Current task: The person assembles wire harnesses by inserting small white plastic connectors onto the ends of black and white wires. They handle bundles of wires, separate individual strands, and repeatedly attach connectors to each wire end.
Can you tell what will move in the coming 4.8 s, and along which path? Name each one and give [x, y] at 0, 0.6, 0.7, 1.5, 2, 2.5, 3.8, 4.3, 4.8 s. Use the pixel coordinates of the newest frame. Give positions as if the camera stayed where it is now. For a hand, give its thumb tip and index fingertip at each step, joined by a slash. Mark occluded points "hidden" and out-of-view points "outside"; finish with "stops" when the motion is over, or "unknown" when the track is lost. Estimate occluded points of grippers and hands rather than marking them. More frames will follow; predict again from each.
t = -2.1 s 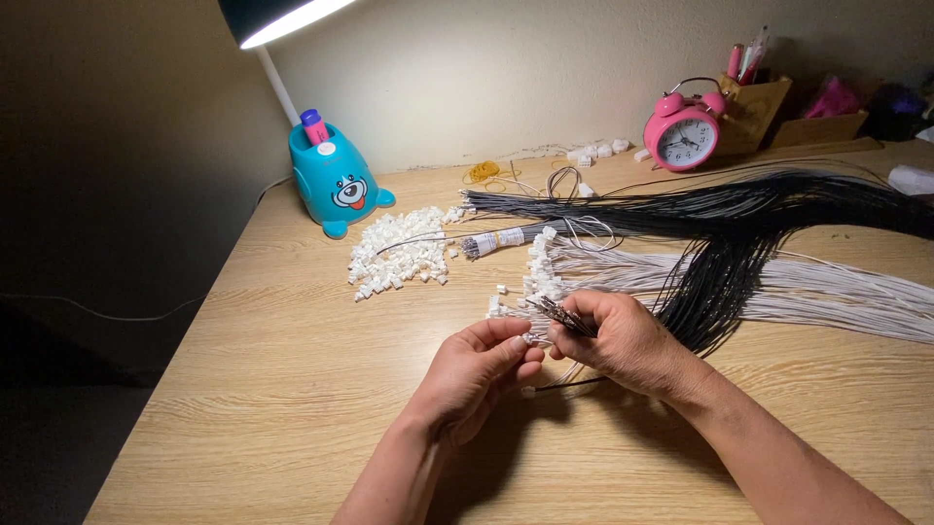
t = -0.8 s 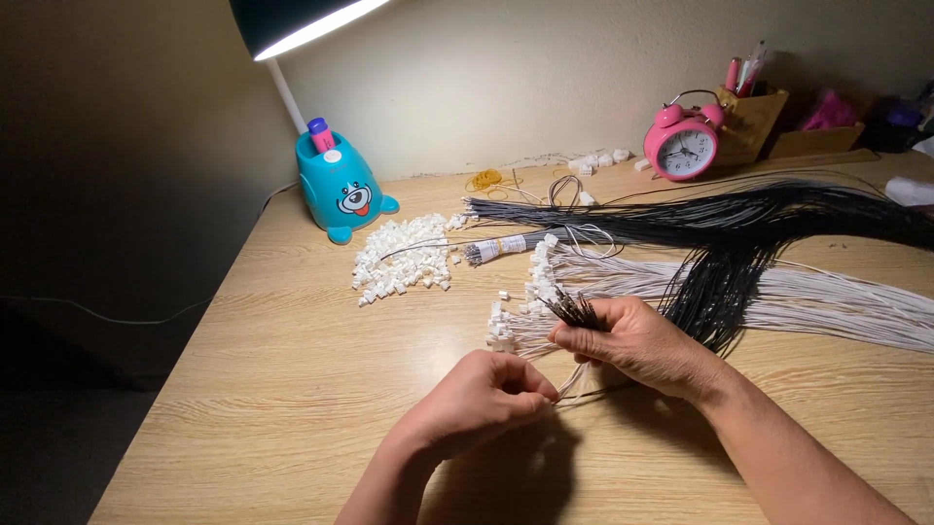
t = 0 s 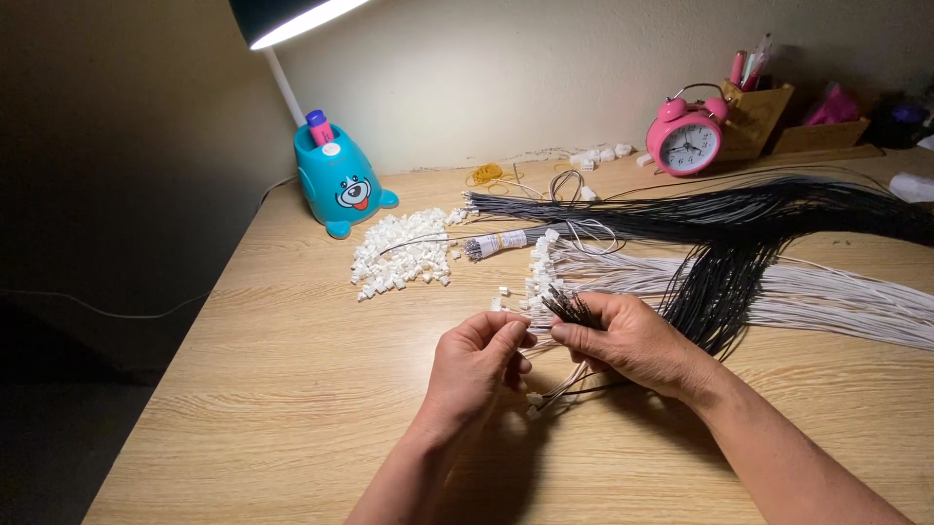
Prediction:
white wire with connector: [525, 347] [525, 351] [523, 354] [536, 415] stops
white wire with connector: hidden hidden hidden [506, 357] [505, 350] [518, 341] [529, 339] stops
left hand: [525, 325]/[530, 322] [527, 326]/[531, 333] [525, 327]/[529, 333] [505, 368]/[503, 352] [507, 361]/[506, 345] [517, 347]/[523, 329] [527, 344]/[525, 327] stops
right hand: [545, 331]/[562, 344] [544, 328]/[546, 327] [553, 319]/[556, 325] [543, 334]/[544, 336] [544, 337]/[550, 342] [545, 320]/[544, 326] [554, 332]/[570, 340] [552, 335]/[568, 338] [545, 337]/[558, 345]

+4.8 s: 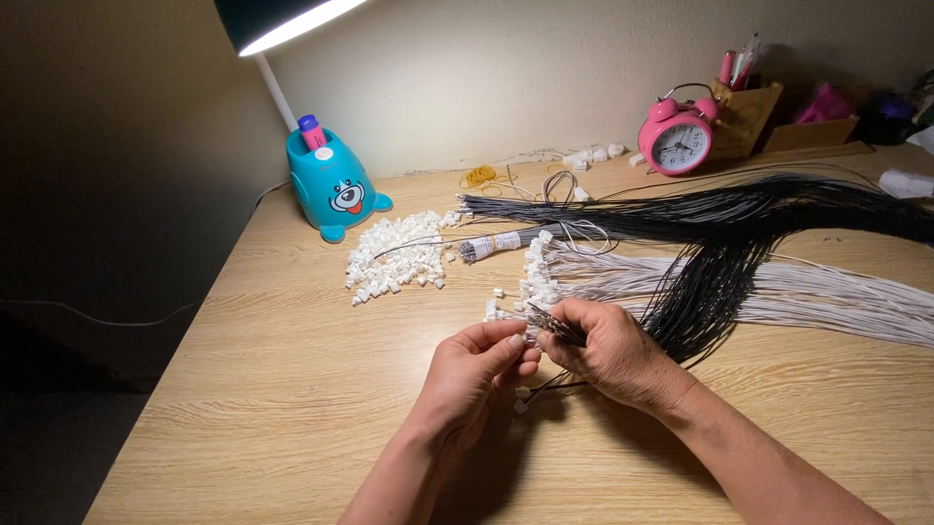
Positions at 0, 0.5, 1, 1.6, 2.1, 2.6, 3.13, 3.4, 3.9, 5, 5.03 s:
white wire with connector: [528, 340] [540, 390] [528, 352] [513, 398] [513, 398] [513, 398] [513, 398] [513, 398] [513, 398] hidden hidden
white wire with connector: hidden hidden hidden [501, 361] [507, 360] [505, 345] [523, 341] [524, 338] [526, 336] stops
left hand: [524, 340]/[525, 328] [530, 393]/[541, 385] [532, 337]/[531, 338] [490, 357]/[487, 351] [502, 364]/[504, 363] [509, 342]/[505, 345] [529, 345]/[524, 341] [522, 339]/[520, 331] stops
right hand: [540, 338]/[552, 346] [543, 323]/[547, 328] [523, 351]/[539, 361] [532, 359]/[540, 364] [531, 358]/[532, 356] [540, 332]/[555, 345] [541, 334]/[564, 345] [546, 335]/[581, 342] [548, 334]/[564, 341] [549, 341]/[577, 346] [549, 341]/[576, 346]

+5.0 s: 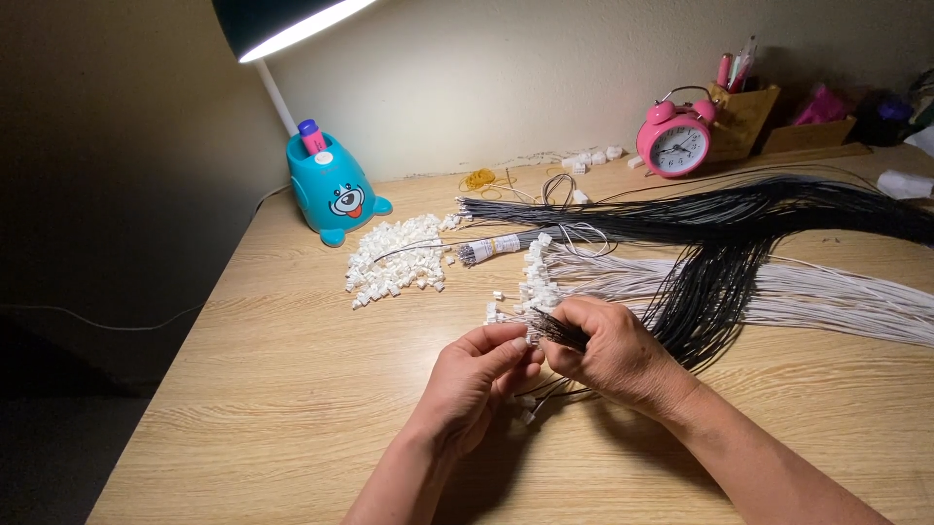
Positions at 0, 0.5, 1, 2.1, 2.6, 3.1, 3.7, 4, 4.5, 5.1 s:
white wire with connector: [531, 338] [532, 341] [538, 344] [526, 347] [519, 390] [519, 390] hidden hidden hidden hidden
white wire with connector: hidden hidden hidden hidden [509, 363] [510, 351] [519, 339] stops
left hand: [525, 344]/[524, 333] [527, 344]/[528, 333] [538, 354]/[538, 368] [525, 335]/[525, 336] [475, 318]/[476, 308] [508, 362]/[510, 367] [514, 337]/[520, 333] stops
right hand: [549, 343]/[576, 349] [539, 345]/[572, 351] [541, 342]/[550, 350] [544, 329]/[537, 332] [532, 342]/[538, 352] [538, 339]/[551, 353] [539, 334]/[555, 342] [539, 335]/[559, 341] [542, 339]/[554, 344] [542, 330]/[551, 326]

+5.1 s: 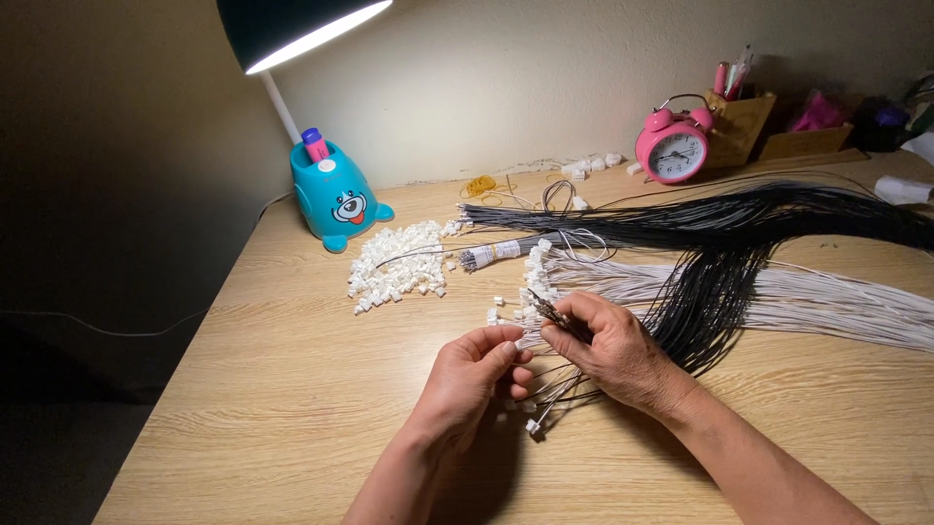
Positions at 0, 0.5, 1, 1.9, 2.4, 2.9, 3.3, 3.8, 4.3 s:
white wire with connector: [521, 344] [517, 342] [521, 345] [524, 346] [526, 347] [540, 338] [535, 343] [533, 336] [513, 394]
left hand: [516, 344]/[522, 336] [513, 342]/[518, 336] [517, 344]/[525, 337] [520, 344]/[523, 341] [522, 346]/[530, 343] [540, 344]/[535, 353] [532, 339]/[534, 340] [525, 339]/[530, 348] [474, 331]/[476, 323]
right hand: [543, 333]/[552, 330] [541, 340]/[551, 341] [540, 344]/[546, 344] [546, 355]/[544, 349] [535, 348]/[545, 352] [544, 338]/[534, 328] [538, 348]/[531, 344] [538, 341]/[536, 342] [534, 361]/[541, 361]

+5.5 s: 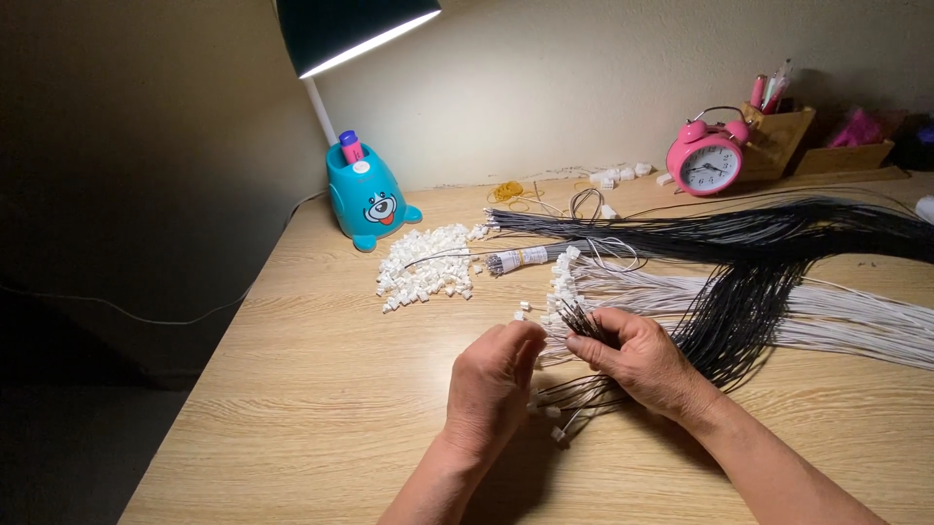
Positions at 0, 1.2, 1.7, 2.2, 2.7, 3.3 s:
left hand: [538, 339]/[539, 344] [547, 345]/[548, 326] [550, 352]/[547, 332] [548, 351]/[545, 333] [548, 345]/[551, 335] [553, 363]/[545, 341]
right hand: [568, 342]/[570, 346] [568, 341]/[567, 344] [566, 348]/[578, 353] [566, 350]/[575, 355] [566, 350]/[590, 362] [581, 326]/[590, 338]

